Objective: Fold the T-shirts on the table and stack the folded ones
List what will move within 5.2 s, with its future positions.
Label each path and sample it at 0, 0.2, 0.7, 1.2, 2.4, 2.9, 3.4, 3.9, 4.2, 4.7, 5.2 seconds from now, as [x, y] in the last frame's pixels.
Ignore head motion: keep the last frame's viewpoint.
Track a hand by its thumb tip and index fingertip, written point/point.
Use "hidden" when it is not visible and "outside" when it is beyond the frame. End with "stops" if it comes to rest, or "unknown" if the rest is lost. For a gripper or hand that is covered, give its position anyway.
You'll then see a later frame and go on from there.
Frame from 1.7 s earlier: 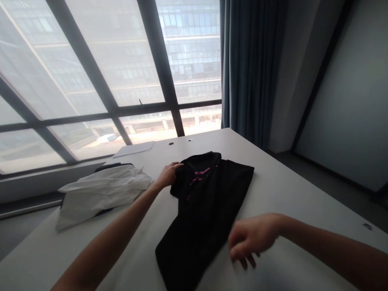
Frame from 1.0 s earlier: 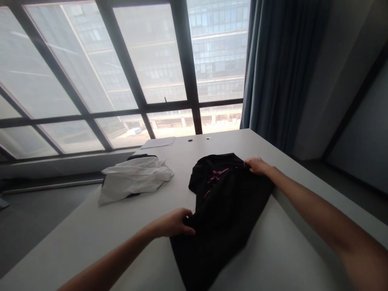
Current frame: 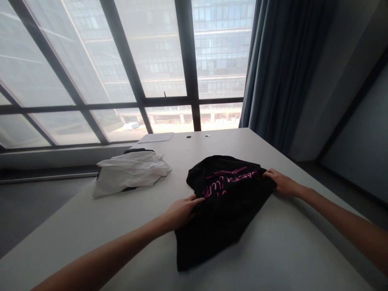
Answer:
black T-shirt with pink lettering: [221, 198] [220, 185] [216, 162] [223, 181] [225, 192] [226, 189] [228, 194] [228, 193] [227, 193] [229, 195] [227, 193]
left hand: [196, 213]/[206, 198] [192, 190]/[202, 186] [188, 163]/[190, 161] [171, 218]/[182, 215] [161, 173]/[160, 167] [197, 214]/[205, 197] [194, 192]/[200, 182] [200, 281]/[207, 257] [207, 256]/[210, 256] [204, 255]/[207, 256] [204, 245]/[205, 246]
right hand: [271, 185]/[262, 178] [263, 180]/[257, 173] [253, 159]/[246, 154] [296, 202]/[278, 197] unknown

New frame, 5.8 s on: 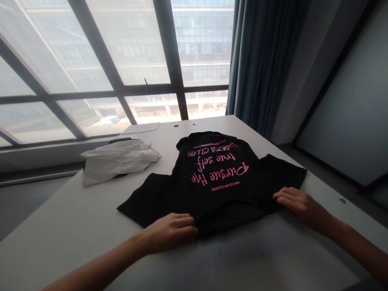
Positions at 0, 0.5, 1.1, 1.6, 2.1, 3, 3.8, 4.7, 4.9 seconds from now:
black T-shirt with pink lettering: [217, 178] [219, 195] [219, 190] [219, 188] [220, 191] [219, 184] [216, 187] stops
left hand: [194, 236]/[198, 238] [188, 179]/[191, 177] [182, 147]/[182, 145] [178, 134]/[177, 133] [181, 138]/[176, 140] [174, 138]/[170, 135] [192, 145]/[189, 140] [181, 168]/[182, 161] [150, 173]/[150, 172]
right hand: [283, 201]/[278, 207] [259, 170]/[254, 170] [237, 141]/[232, 139] [236, 127]/[237, 127] [236, 133]/[238, 132] [228, 130]/[230, 127] [223, 141]/[224, 137] [216, 167]/[213, 159] [218, 166]/[214, 160]

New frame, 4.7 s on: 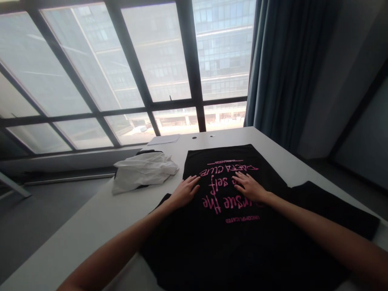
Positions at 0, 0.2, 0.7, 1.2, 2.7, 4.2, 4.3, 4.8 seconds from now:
left hand: [199, 185]/[200, 176] [169, 187]/[169, 185] [158, 204]/[157, 202] [169, 218]/[175, 203] [186, 249]/[196, 228] [193, 271]/[205, 235] [191, 272]/[204, 237] outside/[191, 270]
right hand: [235, 185]/[232, 176] [238, 185]/[234, 177] [251, 201]/[246, 188] [262, 210]/[258, 199] [339, 190]/[343, 189] unknown

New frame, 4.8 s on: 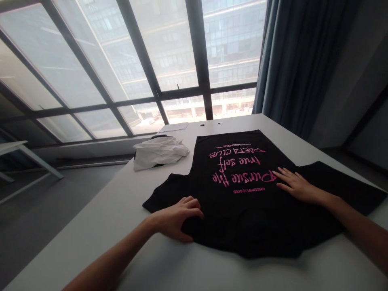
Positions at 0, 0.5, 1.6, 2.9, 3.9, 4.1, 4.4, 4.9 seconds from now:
left hand: [191, 243]/[204, 222] [180, 228]/[203, 227] [215, 188]/[215, 174] [212, 185]/[211, 171] [229, 219]/[239, 198] [229, 224]/[241, 203] stops
right hand: [277, 184]/[272, 173] [278, 184]/[273, 173] [269, 187]/[265, 172] [268, 181]/[265, 169] [259, 200]/[249, 181] [257, 217]/[244, 194] [257, 205]/[246, 186] [258, 190]/[253, 177]

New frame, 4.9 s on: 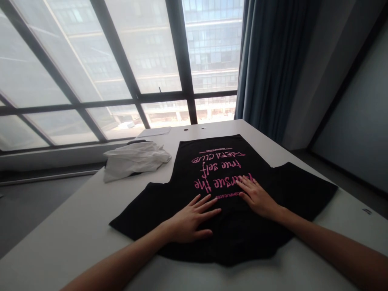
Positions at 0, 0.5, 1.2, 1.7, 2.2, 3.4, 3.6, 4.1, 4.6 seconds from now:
left hand: [211, 236]/[222, 210] [212, 237]/[222, 212] [212, 237]/[222, 212] [212, 236]/[223, 211] [212, 236]/[223, 211] [215, 245]/[230, 223] [209, 216]/[218, 198] [207, 211]/[212, 193] unknown
right hand: [239, 194]/[234, 181] [240, 195]/[235, 183] [239, 197]/[234, 185] [239, 198]/[233, 187] [238, 207]/[229, 190] [237, 214]/[226, 196] [239, 199]/[231, 184] [239, 198]/[232, 185] [241, 190]/[237, 175]

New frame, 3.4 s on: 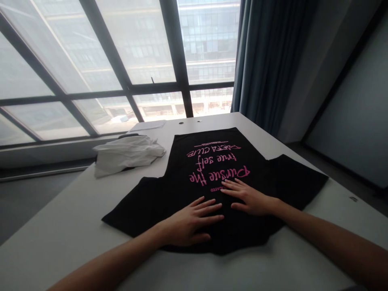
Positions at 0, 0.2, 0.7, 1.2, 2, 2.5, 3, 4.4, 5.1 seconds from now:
left hand: [208, 237]/[224, 216] [204, 209]/[212, 192] [202, 205]/[206, 186] unknown
right hand: [231, 206]/[220, 190] [233, 192]/[226, 177] [234, 191]/[227, 178] [235, 183]/[231, 168] [251, 167]/[254, 156] [249, 164]/[243, 159] [260, 156]/[253, 155] [241, 132]/[234, 131] [219, 134]/[213, 135]

